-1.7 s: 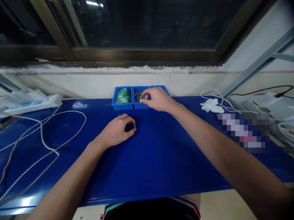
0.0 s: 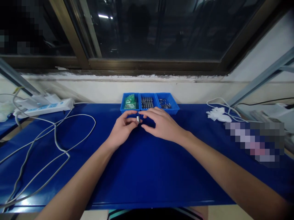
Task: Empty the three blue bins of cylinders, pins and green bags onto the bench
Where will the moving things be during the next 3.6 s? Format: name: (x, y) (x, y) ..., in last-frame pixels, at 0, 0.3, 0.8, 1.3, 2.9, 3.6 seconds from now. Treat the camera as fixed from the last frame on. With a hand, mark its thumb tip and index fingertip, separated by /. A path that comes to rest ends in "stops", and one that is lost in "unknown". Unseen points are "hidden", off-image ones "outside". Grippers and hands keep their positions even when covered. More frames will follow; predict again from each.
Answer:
blue plastic bin: (130, 103) (130, 103) (130, 103) (130, 103) hidden (119, 123)
blue plastic bin: (167, 103) (167, 103) (167, 103) (167, 103) (174, 112) (184, 119)
bunch of green bags: (130, 102) (130, 102) (130, 102) (130, 102) hidden (121, 124)
bunch of metal pins: (165, 103) (165, 103) hidden hidden (170, 111) (177, 117)
small gray cylinder: (138, 119) (142, 121) (149, 102) hidden hidden hidden
left hand: (139, 123)/(137, 114) (143, 125)/(140, 114) (139, 118)/(139, 117) (139, 121)/(141, 119) unknown
right hand: (144, 125)/(137, 115) (144, 125)/(141, 123) (152, 104)/(149, 103) (150, 102)/(145, 101) (177, 111)/(180, 112) (182, 107)/(183, 110)

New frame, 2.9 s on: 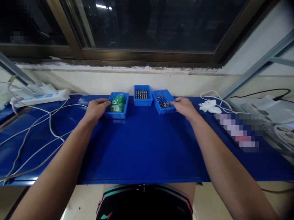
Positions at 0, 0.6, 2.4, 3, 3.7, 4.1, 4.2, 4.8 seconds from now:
blue plastic bin: hidden (113, 113) (124, 112) (127, 113) (132, 116) (136, 116) stops
blue plastic bin: (164, 101) (171, 105) (163, 111) (162, 112) (160, 115) (156, 116) stops
bunch of green bags: hidden (114, 112) (140, 120) (142, 121) (145, 123) (147, 132) stops
bunch of metal pins: (163, 103) (168, 108) (156, 114) (155, 115) (153, 119) (153, 123) (153, 124) (153, 129)
right hand: (170, 103)/(173, 103) (173, 97)/(175, 101) (164, 98)/(162, 101) (162, 99)/(158, 103) (158, 102)/(154, 107) (154, 100)/(156, 104) (154, 100)/(158, 105) (153, 103)/(158, 104)

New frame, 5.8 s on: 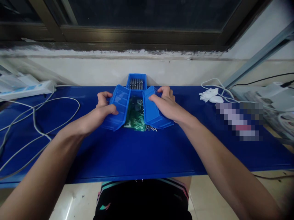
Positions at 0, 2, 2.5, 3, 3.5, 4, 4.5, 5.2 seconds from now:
blue plastic bin: (117, 108) (95, 87) (106, 89) (109, 89) (114, 88) (113, 87) (113, 88) (116, 88)
blue plastic bin: (156, 109) (170, 95) (164, 96) (164, 96) (164, 96) (172, 88) (169, 89) (166, 90)
left hand: (118, 108)/(111, 98) (83, 81)/(96, 76) (88, 81)/(105, 83) (106, 89)/(97, 86) (111, 91)/(108, 89) (115, 95)/(105, 87) stops
right hand: (149, 97)/(157, 94) (171, 82)/(169, 85) (176, 79)/(171, 85) (168, 88)/(167, 82) (166, 87)/(168, 83) (179, 80)/(180, 83) unknown

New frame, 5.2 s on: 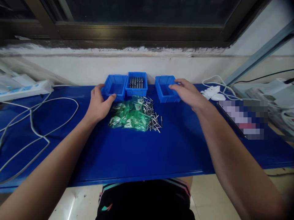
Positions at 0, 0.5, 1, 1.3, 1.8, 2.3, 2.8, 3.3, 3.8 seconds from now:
blue plastic bin: (167, 89) (162, 86) (157, 85) (157, 85) (157, 77) stops
left hand: (114, 96)/(105, 86) (116, 97)/(111, 91) (117, 97)/(111, 87) (122, 100)/(116, 89) (123, 102)/(116, 89) (122, 101)/(116, 90) (122, 101)/(114, 89) (120, 102)/(114, 89) (113, 88)/(108, 81)
right hand: (169, 86)/(173, 81) (162, 89)/(166, 85) (156, 92)/(161, 85) (153, 95)/(156, 86) (146, 92)/(143, 91) (141, 90)/(142, 90) (142, 89)/(141, 90) (143, 90)/(140, 93) (146, 87)/(143, 90)

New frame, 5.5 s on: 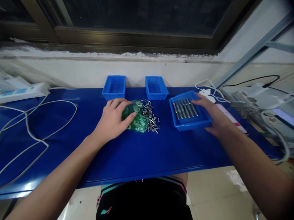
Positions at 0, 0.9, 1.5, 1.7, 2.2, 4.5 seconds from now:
blue plastic bin: (189, 111) (181, 108) (179, 108) (178, 108) (181, 107) hidden
bunch of gray cylinders: (185, 109) (179, 106) (176, 108) (176, 107) (176, 107) hidden
right hand: (190, 101)/(186, 95) (177, 97)/(181, 87) (174, 94)/(181, 87) (187, 103)/(198, 85) (171, 122)/(191, 103) unknown

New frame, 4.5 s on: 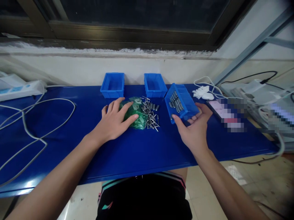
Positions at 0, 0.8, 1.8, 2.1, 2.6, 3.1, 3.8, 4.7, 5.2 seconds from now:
blue plastic bin: hidden (180, 103) (180, 102) (180, 102) (181, 102) (183, 102) (182, 100) (183, 99) (188, 95)
bunch of gray cylinders: hidden (175, 102) (175, 101) (171, 102) (165, 105) (162, 105) stops

